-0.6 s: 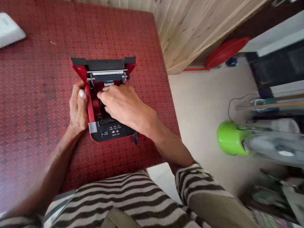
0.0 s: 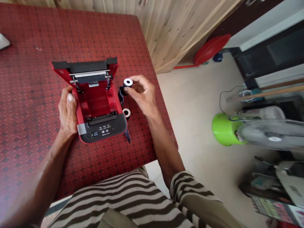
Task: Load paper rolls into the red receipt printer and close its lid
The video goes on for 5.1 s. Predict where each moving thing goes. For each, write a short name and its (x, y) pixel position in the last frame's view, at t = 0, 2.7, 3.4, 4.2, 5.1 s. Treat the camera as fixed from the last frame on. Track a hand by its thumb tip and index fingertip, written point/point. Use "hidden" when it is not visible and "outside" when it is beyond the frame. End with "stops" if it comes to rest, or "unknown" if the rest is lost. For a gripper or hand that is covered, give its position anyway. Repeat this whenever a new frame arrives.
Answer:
red and black receipt printer: (95, 104) (94, 104) (99, 110) stops
left hand: (70, 96)/(82, 91) (36, 72)/(51, 52) (100, 143)/(100, 114) (75, 131)/(71, 116) (84, 127)/(78, 124)
right hand: (124, 88)/(127, 82) (110, 128)/(102, 127) (110, 141)/(109, 129) (117, 139)/(118, 130) (120, 137)/(119, 130)

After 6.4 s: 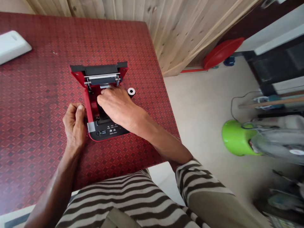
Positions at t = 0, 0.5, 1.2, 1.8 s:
red and black receipt printer: (104, 104) (115, 104) (113, 105) (102, 103)
black paper roll with white end: (104, 108) (111, 107) (127, 107) (135, 112)
left hand: (82, 106)/(85, 113) (84, 106)/(91, 107) (112, 91)/(111, 80) (91, 86)/(92, 84)
right hand: (103, 99)/(103, 106) (114, 105)/(114, 108) (127, 112)/(125, 103) (128, 123)/(132, 102)

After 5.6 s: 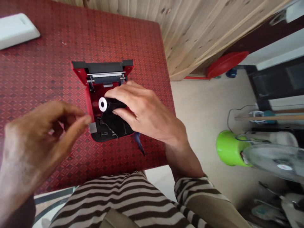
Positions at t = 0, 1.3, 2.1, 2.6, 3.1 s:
left hand: (108, 147)/(107, 126) (77, 103)/(78, 99) (104, 135)/(112, 119) (101, 134)/(108, 117) unknown

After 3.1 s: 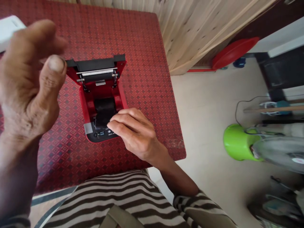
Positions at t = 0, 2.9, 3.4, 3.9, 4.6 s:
black paper roll with white end: (105, 106) (105, 106) (104, 102) (104, 99) (132, 92)
right hand: (116, 126)/(109, 127) (141, 120)/(138, 111) unknown

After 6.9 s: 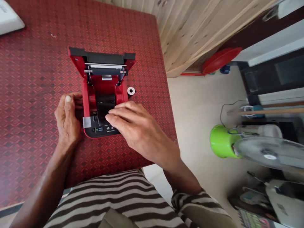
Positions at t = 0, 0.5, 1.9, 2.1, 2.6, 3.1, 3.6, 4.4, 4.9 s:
red and black receipt printer: (105, 97) (107, 97) (108, 105) (108, 105) (108, 104) (108, 103) (105, 97) stops
black paper roll with white end: (106, 101) (106, 101) hidden hidden hidden hidden (108, 103) (141, 99) (137, 113)
left hand: (68, 97)/(83, 97) (75, 55)/(83, 37) (65, 113)/(70, 98) (86, 117)/(78, 100) (89, 121)/(83, 101) (91, 120)/(85, 101) (84, 114)/(81, 99) (81, 101)/(86, 95) (81, 101)/(86, 97)
right hand: (115, 124)/(106, 122) (119, 128)/(113, 123) (126, 130)/(126, 124) (129, 130)/(128, 122) (131, 131)/(128, 125) (131, 130)/(129, 124) (112, 101)/(108, 102) (134, 108)/(136, 96) (134, 118)/(132, 110)

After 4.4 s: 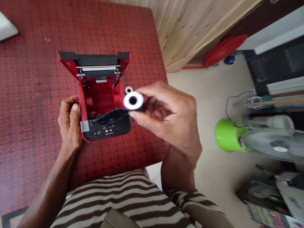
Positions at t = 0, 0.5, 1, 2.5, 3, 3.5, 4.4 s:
red and black receipt printer: (101, 98) (101, 100) (102, 101) (100, 101) (101, 100) (101, 101) (102, 106)
black paper roll with white end: (129, 91) (129, 91) (129, 91) hidden (103, 105) (103, 105) hidden
black paper roll with white end: (134, 102) (136, 115) stops
right hand: (130, 111)/(131, 98) (133, 119)/(130, 111) (133, 100)/(133, 87) unknown

